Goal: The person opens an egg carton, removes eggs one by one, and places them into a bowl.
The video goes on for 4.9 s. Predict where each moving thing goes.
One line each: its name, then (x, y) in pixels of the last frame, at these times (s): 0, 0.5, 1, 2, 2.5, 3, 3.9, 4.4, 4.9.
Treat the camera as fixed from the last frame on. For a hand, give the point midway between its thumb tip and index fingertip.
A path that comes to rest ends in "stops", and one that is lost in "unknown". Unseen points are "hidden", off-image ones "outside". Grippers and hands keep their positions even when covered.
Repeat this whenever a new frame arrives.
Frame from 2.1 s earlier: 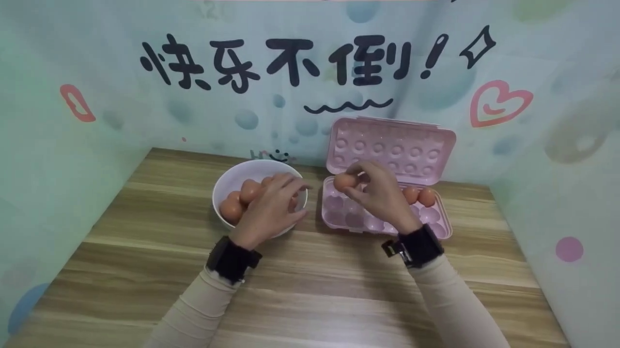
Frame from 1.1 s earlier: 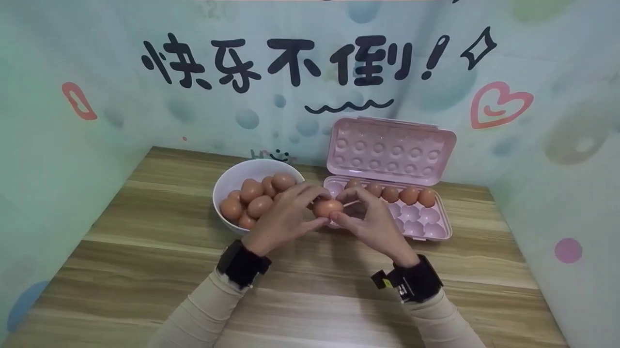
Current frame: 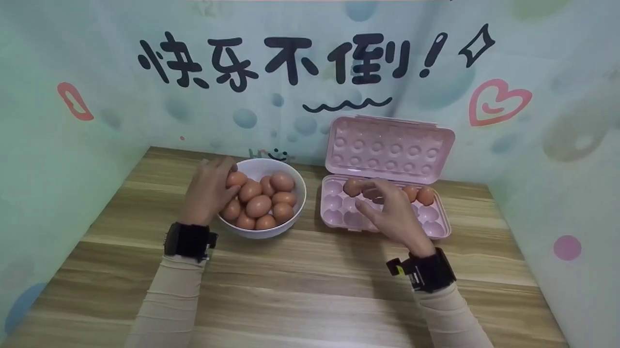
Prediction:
brown egg: (353, 188) (353, 188) (353, 188) (353, 188) (350, 187) (349, 187) (352, 183) (347, 197) (338, 212)
left hand: (235, 173) (235, 174) (241, 169) (310, 192) (318, 198) (317, 199) (315, 197) (321, 195) (334, 206)
right hand: (353, 188) (359, 188) (365, 186) (356, 177) (346, 182) (347, 188) (349, 179) (348, 191) (339, 205)

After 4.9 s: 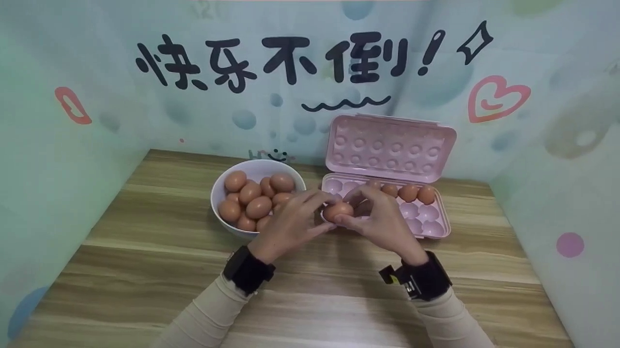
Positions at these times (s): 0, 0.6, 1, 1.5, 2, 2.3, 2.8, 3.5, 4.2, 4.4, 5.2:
brown egg: (338, 212) (309, 196) (272, 175) (256, 173) stops
brown egg: (372, 187) (372, 187) (372, 187) (372, 187) (372, 187) (372, 187) (372, 187) (372, 187) (371, 188) (372, 188) (364, 206)
left hand: (334, 206) (310, 189) (273, 169) (257, 165) (258, 166) (261, 169) (294, 171) (333, 197) (340, 202) stops
right hand: (339, 205) (347, 196) (367, 185) (372, 184) (373, 183) (381, 180) (383, 172) (369, 180) (362, 186) (364, 182) (360, 197)

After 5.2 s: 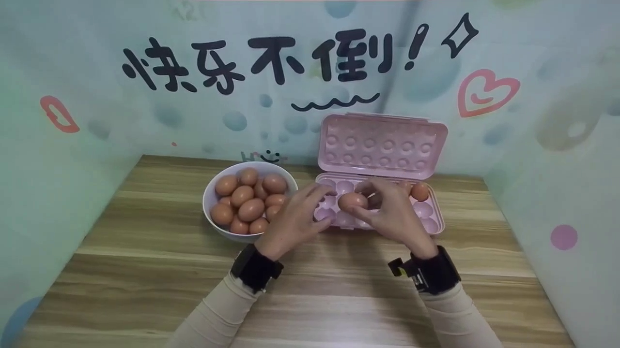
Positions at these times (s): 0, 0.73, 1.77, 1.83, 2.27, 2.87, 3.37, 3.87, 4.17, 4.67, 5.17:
brown egg: (353, 202) (332, 205) (261, 183) stops
left hand: (333, 197) (333, 198) (263, 179) (262, 179) unknown
right hand: (350, 195) (341, 197) (368, 183) (368, 183) (368, 183) (382, 176) (395, 171) (381, 179) (378, 182) stops

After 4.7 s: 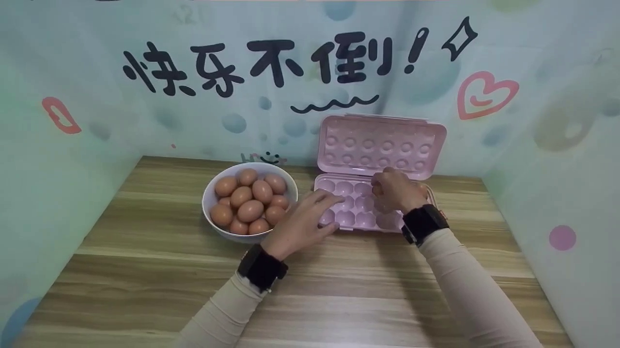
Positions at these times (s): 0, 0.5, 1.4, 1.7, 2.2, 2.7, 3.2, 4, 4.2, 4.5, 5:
brown egg: (379, 189) (380, 187) (348, 209) (343, 212) (311, 194) (285, 192) (283, 198) stops
left hand: (339, 204) (338, 203) (345, 203) (343, 204) (312, 186) (287, 185) (284, 189) unknown
right hand: (377, 190) (378, 186) (350, 201) (345, 202) (365, 190) (373, 188) (374, 187) (395, 177) (402, 175) (407, 171) (399, 174)

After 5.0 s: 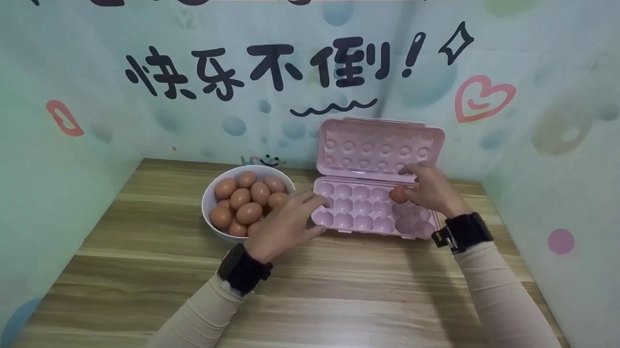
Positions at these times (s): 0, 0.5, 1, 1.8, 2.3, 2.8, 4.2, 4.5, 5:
brown egg: (398, 194) (398, 194) (396, 194) (396, 190) (367, 208) (349, 225) (266, 211) (267, 217) (268, 222)
left hand: (325, 208) (331, 220) (331, 225) (331, 218) (337, 211) (345, 218) (272, 199) (266, 207) (275, 206)
right hand: (397, 177) (395, 185) (394, 191) (391, 184) (366, 201) (348, 217) (379, 198) (379, 198) (392, 192)

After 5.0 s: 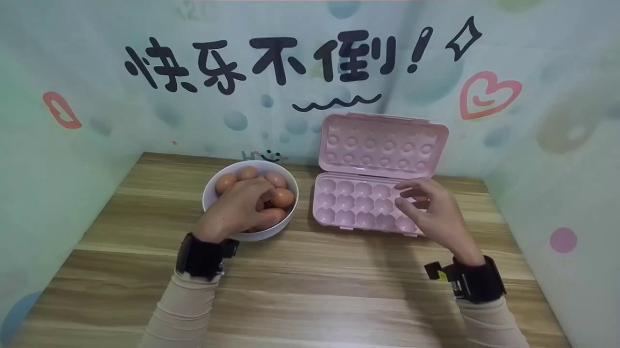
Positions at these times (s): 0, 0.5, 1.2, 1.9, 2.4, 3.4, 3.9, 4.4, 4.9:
brown egg: (422, 190) (422, 190) (420, 192) (417, 192) (419, 191) (362, 214) (352, 220) (293, 200) (243, 208)
left hand: (276, 202) (315, 201) (342, 216) (342, 219) (341, 217) (349, 208) (352, 212) (294, 194) (244, 202)
right hand: (396, 188) (417, 178) (415, 185) (415, 190) (416, 188) (362, 206) (352, 212) (378, 202) (419, 215)

